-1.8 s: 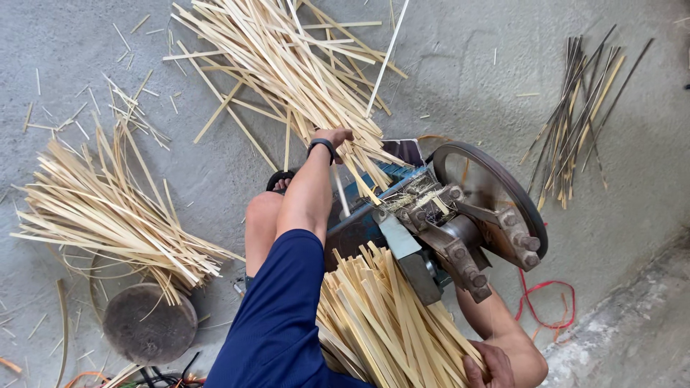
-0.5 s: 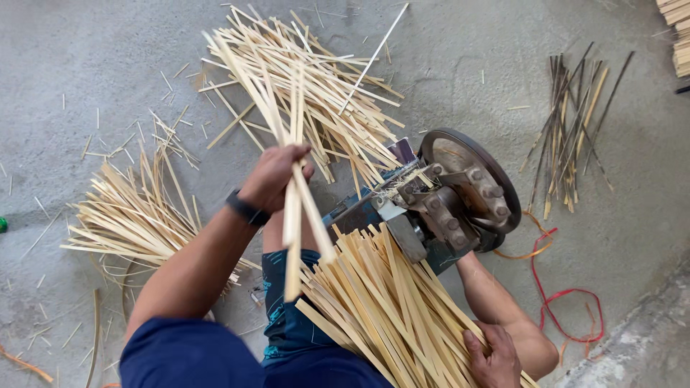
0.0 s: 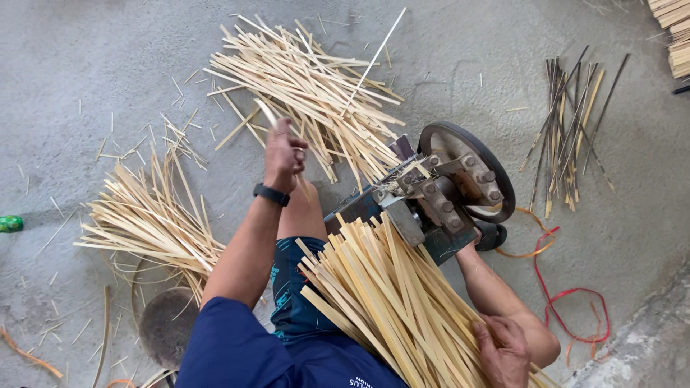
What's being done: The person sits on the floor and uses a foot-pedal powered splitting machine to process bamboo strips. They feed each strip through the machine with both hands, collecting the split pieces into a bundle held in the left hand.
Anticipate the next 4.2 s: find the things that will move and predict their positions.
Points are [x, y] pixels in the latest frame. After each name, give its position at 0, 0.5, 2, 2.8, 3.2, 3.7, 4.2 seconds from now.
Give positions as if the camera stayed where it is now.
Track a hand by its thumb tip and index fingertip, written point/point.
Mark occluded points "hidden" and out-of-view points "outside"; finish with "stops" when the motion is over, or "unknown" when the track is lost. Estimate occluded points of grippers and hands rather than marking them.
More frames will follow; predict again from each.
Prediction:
small bundle of split bamboo strips: [280, 131] [298, 117] [366, 124] [355, 145] [334, 114] [533, 193] [324, 103]
large bundle of unsplit bamboo strips: [410, 313] [437, 336] stops
flat bamboo strip: hidden [495, 320] [488, 280] [392, 156] [340, 88] [565, 267] [535, 327]
left hand: [285, 123]/[295, 126] [304, 117]/[317, 115] [391, 123]/[389, 127] [379, 133]/[375, 131] [329, 83]/[345, 82] [462, 239]/[472, 238] [359, 104]/[368, 113]
right hand: [476, 325]/[482, 314] [504, 339]/[507, 330] [502, 293]/[503, 287] [457, 301]/[455, 294] [476, 291]/[481, 278] [543, 262]/[564, 243] [494, 283]/[496, 276]

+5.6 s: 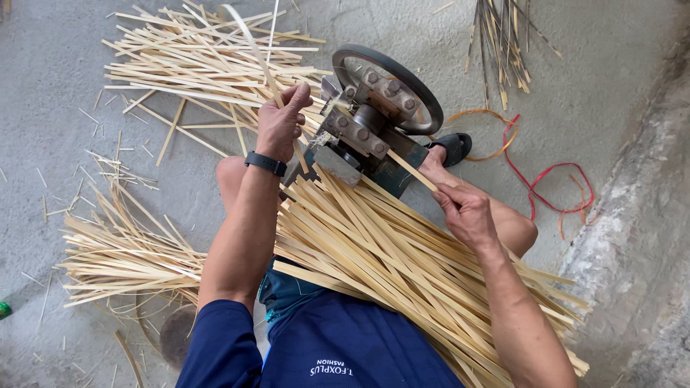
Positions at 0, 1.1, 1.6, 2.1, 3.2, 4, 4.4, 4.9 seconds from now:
small bundle of split bamboo strips: [272, 88] [240, 65] [263, 88] [262, 83] [275, 85] [237, 57] [275, 78] [223, 57]
flat bamboo strip: hidden [489, 244] [489, 231] [319, 107] hidden hidden hidden hidden
flat bamboo strip: hidden hidden hidden hidden hidden [511, 243] [419, 181] hidden
left hand: [304, 87]/[305, 89] [240, 59]/[262, 60] [287, 77]/[296, 94] [294, 75]/[301, 73] [309, 80]/[311, 83] [241, 54]/[264, 66] [306, 78]/[308, 86] [243, 49]/[266, 63]
right hand: [438, 194]/[439, 186] [459, 235]/[458, 231] [462, 210]/[462, 201] [437, 235]/[437, 224] [448, 210]/[452, 201] [472, 211]/[471, 207] [441, 203]/[442, 194] [475, 238]/[473, 232]

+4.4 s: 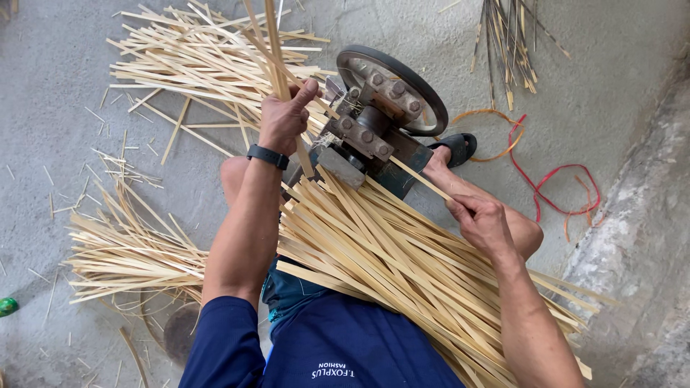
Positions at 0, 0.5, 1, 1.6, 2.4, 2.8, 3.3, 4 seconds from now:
small bundle of split bamboo strips: [279, 81] [227, 61] [274, 80] [280, 82] [276, 79] [285, 82] [240, 63] [281, 83]
flat bamboo strip: hidden [520, 251] [463, 208] hidden hidden hidden hidden hidden
flat bamboo strip: hidden hidden hidden hidden [469, 212] [360, 135] hidden hidden
flat bamboo strip: hidden hidden hidden hidden hidden hidden [505, 253] [471, 217]
left hand: [311, 81]/[313, 88] [247, 53]/[270, 66] [306, 83]/[307, 86] [307, 78]/[309, 85] [312, 84]/[311, 87] [307, 78]/[318, 85] [259, 60]/[279, 66] [314, 87]/[316, 92]
right hand: [448, 206]/[449, 197] [483, 241]/[481, 235] [449, 204]/[449, 196] [448, 237]/[450, 227] [454, 203]/[451, 196] [450, 227]/[449, 221] [469, 237]/[466, 233] [451, 206]/[450, 198]

